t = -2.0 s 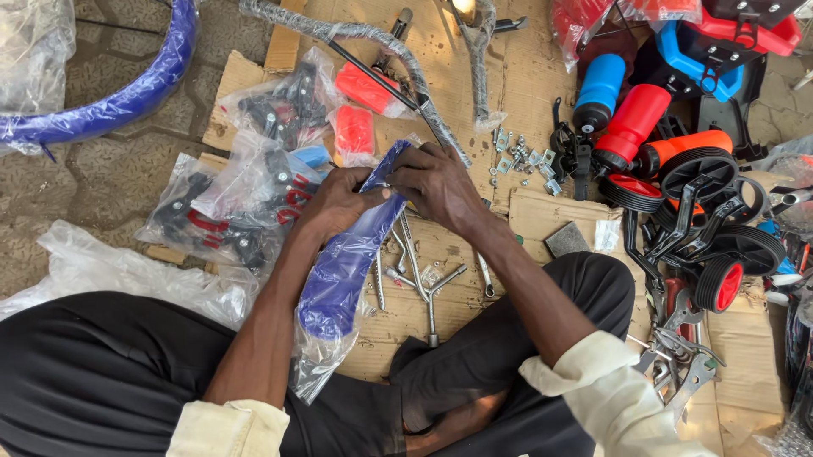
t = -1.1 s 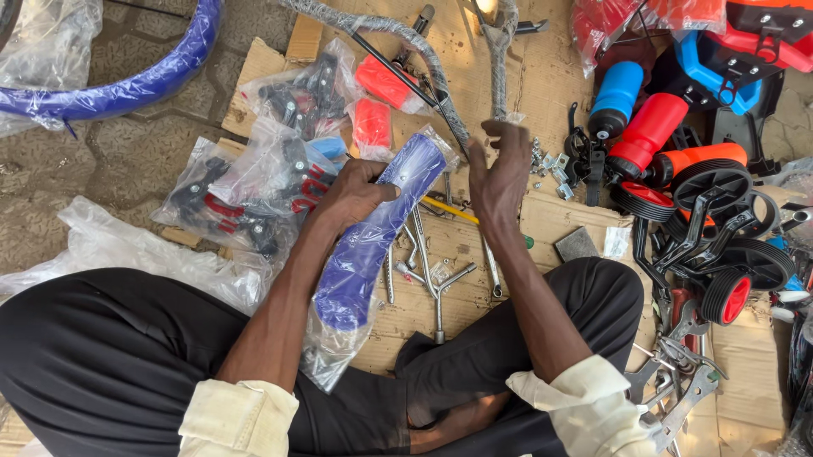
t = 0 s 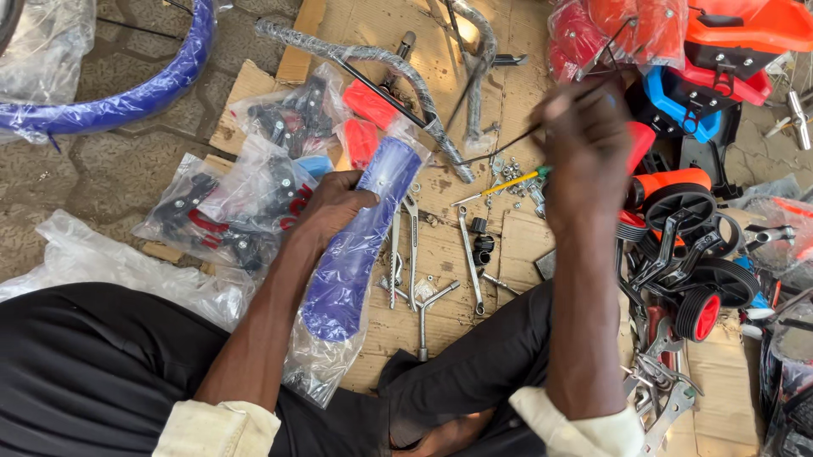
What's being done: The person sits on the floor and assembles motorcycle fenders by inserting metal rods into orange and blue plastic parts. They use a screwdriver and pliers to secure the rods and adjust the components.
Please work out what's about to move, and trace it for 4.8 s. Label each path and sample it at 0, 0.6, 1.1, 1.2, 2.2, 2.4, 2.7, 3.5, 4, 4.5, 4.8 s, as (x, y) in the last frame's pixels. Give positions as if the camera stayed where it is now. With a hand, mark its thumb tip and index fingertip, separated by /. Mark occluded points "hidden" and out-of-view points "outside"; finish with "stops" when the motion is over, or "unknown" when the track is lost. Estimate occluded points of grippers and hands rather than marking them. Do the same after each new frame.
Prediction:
black bent wire fender rod: (508, 143) (413, 190) (401, 199) (400, 202) (397, 212) (395, 210) (393, 210) (389, 205) (396, 213) (392, 206) (389, 198)
left hand: (375, 199)/(382, 187) (380, 204)/(387, 192) (379, 193)/(380, 201) (377, 191)/(378, 200) (373, 195)/(367, 205) (373, 195)/(370, 202) (374, 195)/(371, 201) (372, 194)/(368, 203) (372, 196)/(372, 203) stops
right hand: (550, 95)/(553, 95) (464, 155)/(465, 147) (437, 201)/(434, 194) (433, 214)/(430, 203) (402, 191)/(398, 183) (389, 200)/(385, 190) (391, 201)/(383, 188) stops

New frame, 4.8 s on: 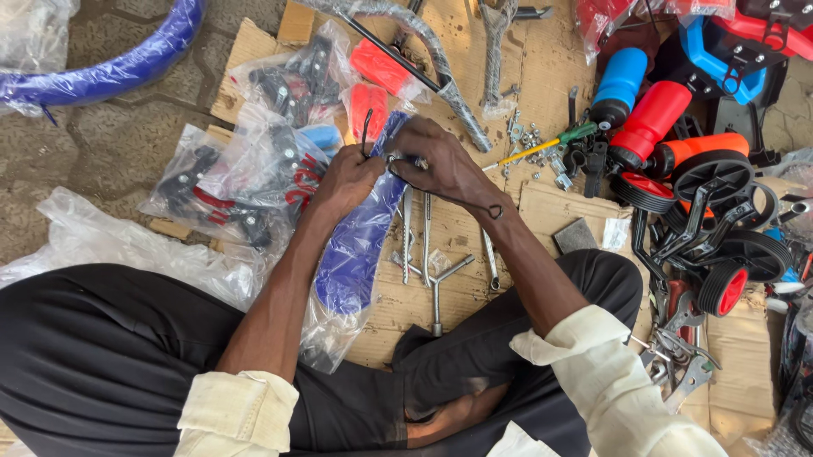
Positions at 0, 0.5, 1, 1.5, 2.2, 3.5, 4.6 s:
blue plastic-wrapped fender: (360, 225) (363, 224) (352, 182) (345, 156) (363, 142) (371, 162) (373, 176)
black bent wire fender rod: (396, 169) (396, 168) (354, 125) (344, 97) (352, 88) (369, 98) (380, 125)
silver groove-joint pliers: (417, 225) (417, 225) (417, 225) (417, 225) (425, 246) (411, 187) (412, 202)
left hand: (378, 165)/(380, 170) (378, 165)/(382, 172) (356, 126)/(357, 133) (329, 97)/(338, 94) (336, 91)/(342, 75) (359, 103)/(368, 74) (383, 120)/(388, 92)
right hand: (395, 168)/(393, 152) (396, 169)/(393, 158) (480, 135)/(480, 124) (399, 222)/(443, 190) (412, 253)/(414, 224) (399, 193)/(401, 155) (419, 200)/(398, 191)

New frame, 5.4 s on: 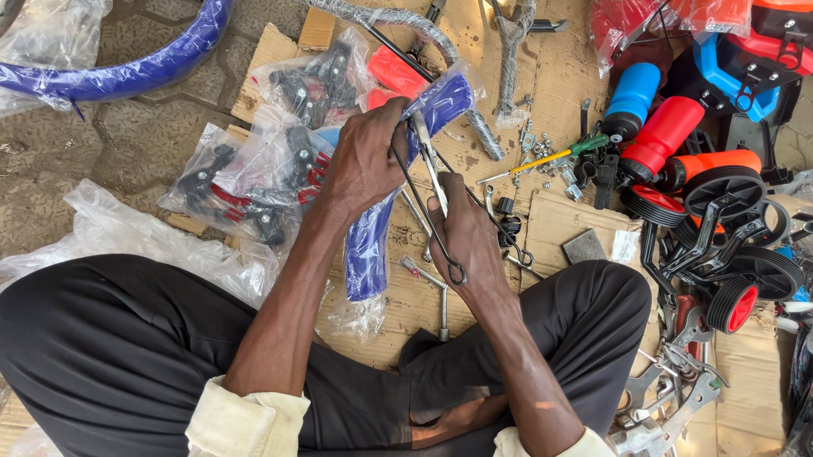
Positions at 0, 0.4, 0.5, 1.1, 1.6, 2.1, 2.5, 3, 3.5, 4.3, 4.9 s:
blue plastic-wrapped fender: (381, 193) (378, 201) (378, 199) (378, 153) (391, 198) (494, 190) (490, 177) (512, 110) (376, 46) (345, 30) (334, 26)
black bent wire fender rod: (396, 137) (402, 156) (402, 152) (373, 101) (405, 133) (533, 165) (534, 162) (428, 115) (302, 60) (262, 24) (253, 25)
silver groove-joint pliers: (434, 184) (432, 208) (435, 209) (428, 221) (427, 212) stops
yellow screwdriver with green handle: (556, 156) (556, 156) (556, 156) (556, 156) (556, 156) (556, 156) (556, 156) (556, 156) (556, 156) (594, 161) (434, 216)
left hand: (398, 132)/(401, 121) (397, 151)/(415, 112) (395, 151)/(414, 114) (364, 101)/(370, 78) (411, 140)/(392, 111) (503, 240)/(485, 96) (526, 227)/(490, 111) (508, 161)/(517, 119) (400, 82)/(360, 2) (371, 81)/(361, 54) (362, 66)/(356, 43)
right hand: (434, 201)/(440, 182) (431, 201)/(412, 206) (437, 198)/(414, 205) (418, 228)/(416, 205) (472, 204)/(485, 171) (618, 115)/(554, 93) (620, 113)/(561, 96) (576, 73)/(619, 62) (523, 108)/(517, 90) (571, 178)/(562, 173) (442, 274)/(462, 224)

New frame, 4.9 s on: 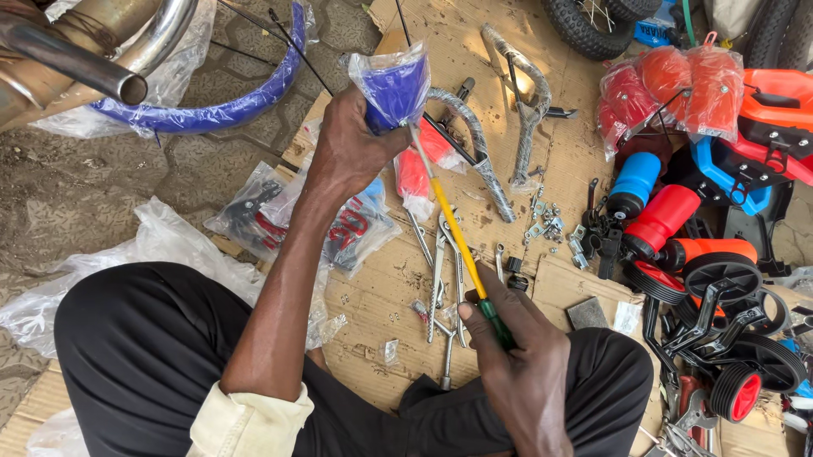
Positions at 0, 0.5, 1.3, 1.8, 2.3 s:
yellow screwdriver with green handle: (465, 254) (460, 244) (431, 237) (432, 249) (429, 256)
left hand: (409, 128)/(406, 109) (408, 131)/(407, 118) (388, 145)/(393, 136) (389, 144)/(389, 139) (393, 141)/(398, 114)
right hand: (463, 310)/(484, 267) (471, 310)/(485, 266) (447, 314)/(462, 278) (445, 321)/(460, 293) (450, 316)/(444, 292)

